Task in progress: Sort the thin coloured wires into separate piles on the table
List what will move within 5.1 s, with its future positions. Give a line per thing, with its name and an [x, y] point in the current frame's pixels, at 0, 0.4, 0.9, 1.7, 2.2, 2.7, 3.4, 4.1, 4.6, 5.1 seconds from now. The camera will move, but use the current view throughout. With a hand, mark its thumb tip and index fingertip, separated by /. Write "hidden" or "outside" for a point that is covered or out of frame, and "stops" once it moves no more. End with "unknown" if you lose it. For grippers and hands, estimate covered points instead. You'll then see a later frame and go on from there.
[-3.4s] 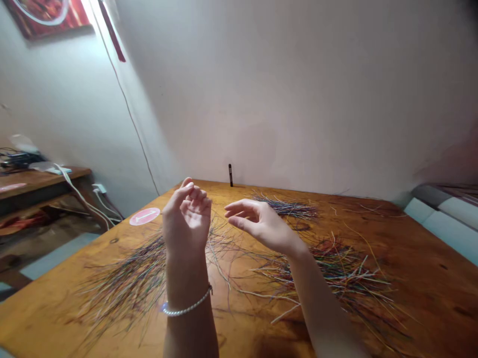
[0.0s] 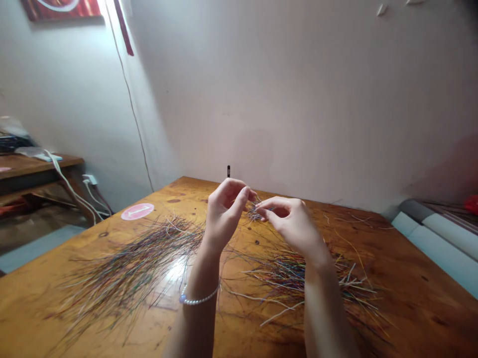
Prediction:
thin yellow wire: [256, 198] [262, 195] [259, 195] [258, 194] [257, 197] [249, 201] [245, 209] [241, 199] [233, 192] [233, 190]
left hand: [251, 189]/[251, 194] [261, 196]/[262, 193] [252, 193]/[259, 187] [260, 197]/[259, 201] [259, 199]/[256, 205] [255, 210]/[253, 220] [250, 217]/[252, 220] [248, 208]/[248, 201] [246, 202]/[241, 205] [249, 203]/[250, 197]
right hand: [259, 210]/[253, 211] [260, 208]/[252, 209] [256, 207]/[250, 207] [254, 211]/[247, 209] [264, 196]/[261, 193] [257, 207]/[248, 211] [250, 212]/[241, 214] [256, 204]/[249, 206] [260, 201]/[256, 200] [257, 204]/[264, 192]

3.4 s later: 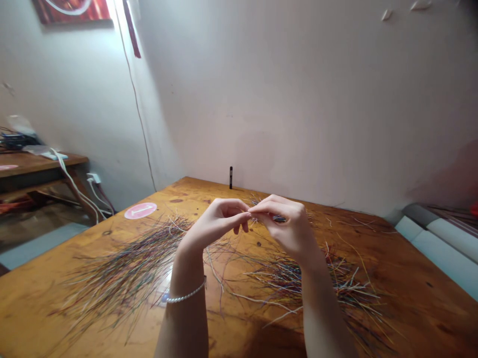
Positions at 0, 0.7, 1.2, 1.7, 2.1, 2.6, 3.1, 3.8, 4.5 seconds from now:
thin yellow wire: [249, 210] [245, 200] [238, 193] [238, 190] [231, 193] [231, 198] [228, 195] [205, 218] [178, 238]
left hand: [254, 218]/[256, 221] [252, 209]/[252, 202] [251, 203]/[245, 205] [253, 204]/[254, 198] [253, 205]/[254, 202] [252, 207]/[254, 203] [250, 206]/[250, 210] [213, 205]/[213, 207] [179, 234]/[183, 230]
right hand: [255, 213]/[246, 215] [261, 206]/[253, 207] [264, 202]/[261, 201] [262, 206]/[269, 193] [262, 205]/[269, 198] [258, 204]/[268, 201] [259, 205]/[263, 203] [256, 208]/[253, 210] [245, 260]/[247, 259]

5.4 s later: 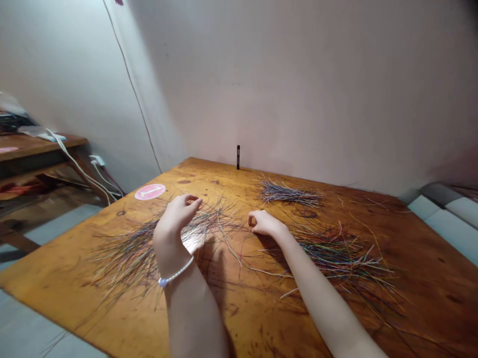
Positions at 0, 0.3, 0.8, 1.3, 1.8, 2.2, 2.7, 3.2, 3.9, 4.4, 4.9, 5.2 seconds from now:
thin purple wire: [240, 229] [245, 228] [251, 218] [256, 214] [256, 208] [254, 204] [254, 205] [255, 200] [280, 178] [289, 169] [275, 181] [275, 183]
left hand: [203, 201]/[201, 202] [209, 202]/[206, 207] [239, 208]/[238, 215] [248, 216]/[244, 215] [246, 208]/[247, 209] [249, 202]/[248, 198] [251, 200]/[251, 200] [251, 205]/[249, 207] [276, 189]/[282, 185] [268, 181]/[278, 174] [273, 177]/[280, 177] [278, 179]/[281, 184]
right hand: [248, 228]/[249, 224] [250, 224]/[252, 221] [270, 205]/[262, 207] [274, 204]/[267, 206] [270, 202]/[265, 202] [265, 207]/[261, 207] [256, 200]/[252, 189] [263, 189]/[262, 191] [281, 183]/[277, 185] [285, 179]/[275, 174] [273, 195]/[265, 200] [275, 198]/[263, 200]

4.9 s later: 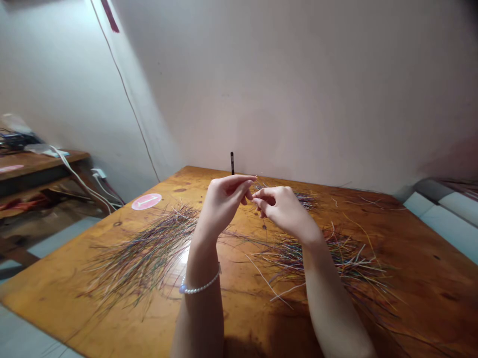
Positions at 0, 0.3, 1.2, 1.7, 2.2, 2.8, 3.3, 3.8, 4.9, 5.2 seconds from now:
thin purple wire: [256, 187] [257, 189] [277, 173] [271, 175] [218, 212] [249, 213] [253, 181] [252, 185] [243, 168] [243, 174]
left hand: [253, 184]/[260, 184] [258, 186]/[261, 190] [237, 180]/[238, 182] [225, 175]/[227, 170] [228, 177]/[231, 177] [257, 195]/[262, 199] [249, 186]/[250, 186] [253, 190]/[257, 194] [251, 177]/[238, 185] [249, 177]/[230, 181]
right hand: [256, 201]/[249, 206] [258, 203]/[247, 206] [286, 175]/[279, 169] [282, 181]/[273, 176] [267, 186]/[248, 204] [261, 183]/[258, 184] [270, 180]/[265, 178] [261, 188]/[251, 188] [260, 182]/[262, 180] [260, 182]/[261, 180]

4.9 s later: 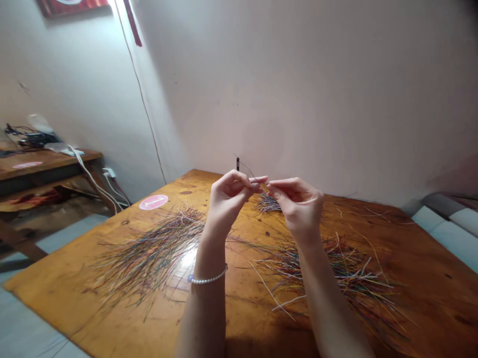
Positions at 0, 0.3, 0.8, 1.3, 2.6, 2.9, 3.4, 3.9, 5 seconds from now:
thin purple wire: [252, 174] [252, 180] [256, 189] [256, 203] [230, 238] [228, 241] stops
left hand: [260, 183]/[247, 190] [258, 183]/[239, 186] [259, 186]/[258, 184] [260, 198]/[266, 206] [266, 203]/[267, 207] [267, 198]/[265, 202] stops
right hand: [268, 188]/[270, 186] [268, 189]/[270, 187] [271, 189]/[275, 189] [273, 197]/[276, 193] [268, 198]/[265, 198] [271, 191]/[270, 190] [275, 189]/[274, 185] [271, 192]/[271, 188] [275, 191]/[274, 187]

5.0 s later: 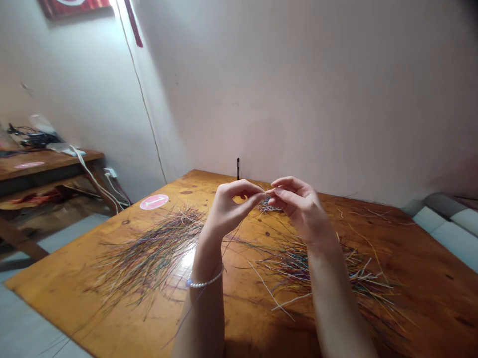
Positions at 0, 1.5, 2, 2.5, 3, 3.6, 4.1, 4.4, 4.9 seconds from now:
thin purple wire: [228, 244] [230, 242] [232, 240] [241, 227] [295, 182] [274, 181] [266, 189] [248, 185] [193, 209]
left hand: [267, 195]/[266, 200] [266, 193]/[265, 198] [266, 196]/[267, 199] [263, 199]/[267, 200] [241, 216]/[233, 208] [276, 207]/[275, 183] [261, 190]/[264, 195] [245, 188]/[247, 192] [194, 197]/[195, 200]
right hand: [275, 191]/[274, 187] [271, 193]/[268, 187] [275, 192]/[271, 196] [282, 188]/[277, 192] [307, 180]/[304, 182] [292, 180]/[293, 185] [277, 186]/[278, 191] [272, 189]/[274, 187] [256, 222]/[252, 218]

